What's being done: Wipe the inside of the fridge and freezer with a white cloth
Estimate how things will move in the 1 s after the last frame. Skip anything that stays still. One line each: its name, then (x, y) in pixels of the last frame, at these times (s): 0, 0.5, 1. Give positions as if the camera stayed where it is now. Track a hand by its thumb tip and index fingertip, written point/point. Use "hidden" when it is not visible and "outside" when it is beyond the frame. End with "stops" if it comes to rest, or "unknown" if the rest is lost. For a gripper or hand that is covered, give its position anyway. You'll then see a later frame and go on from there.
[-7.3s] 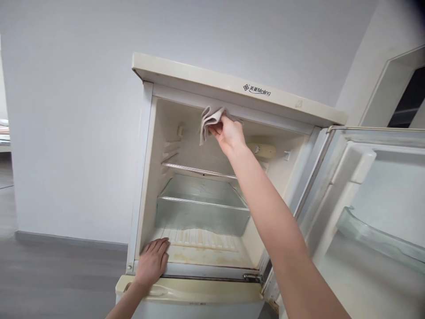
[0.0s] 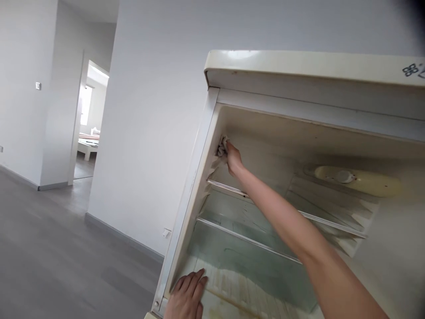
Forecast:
white cloth: (222, 147) (222, 161) (218, 164)
left hand: (191, 300)/(207, 279) (196, 292)/(206, 280) (196, 303)/(209, 281)
right hand: (227, 144)/(219, 145) (219, 153)/(221, 153) (217, 152)/(217, 154)

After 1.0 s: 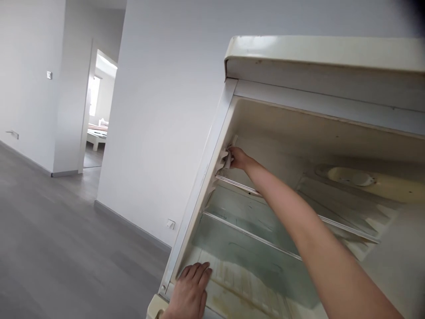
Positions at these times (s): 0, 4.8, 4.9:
white cloth: (226, 159) (354, 160) hidden
left hand: (200, 288)/(213, 270) (355, 159)/(357, 164) unknown

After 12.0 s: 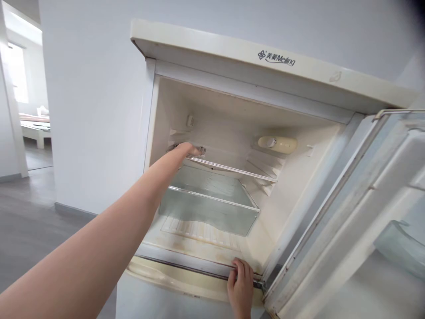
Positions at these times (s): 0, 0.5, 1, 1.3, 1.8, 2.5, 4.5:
white cloth: hidden hidden (260, 172) (261, 174) (228, 164) (190, 155) (119, 300)
right hand: (235, 268)/(232, 262) (234, 268)/(233, 260) (235, 269)/(232, 262) (235, 269)/(233, 262) (235, 269)/(233, 262) (235, 269)/(232, 263) outside

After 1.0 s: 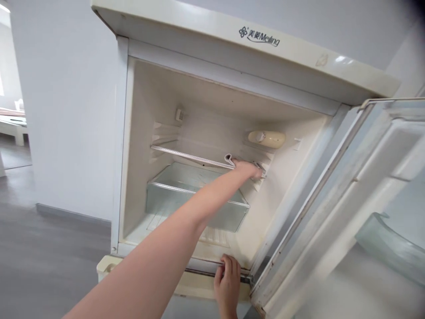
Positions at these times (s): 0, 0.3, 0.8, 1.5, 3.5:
white cloth: (250, 167) (250, 169) (216, 159) (176, 150) (90, 308)
left hand: (263, 170)/(254, 167) (258, 174)/(251, 168) (218, 168)/(219, 161) (178, 161)/(181, 153) (65, 289)/(84, 266)

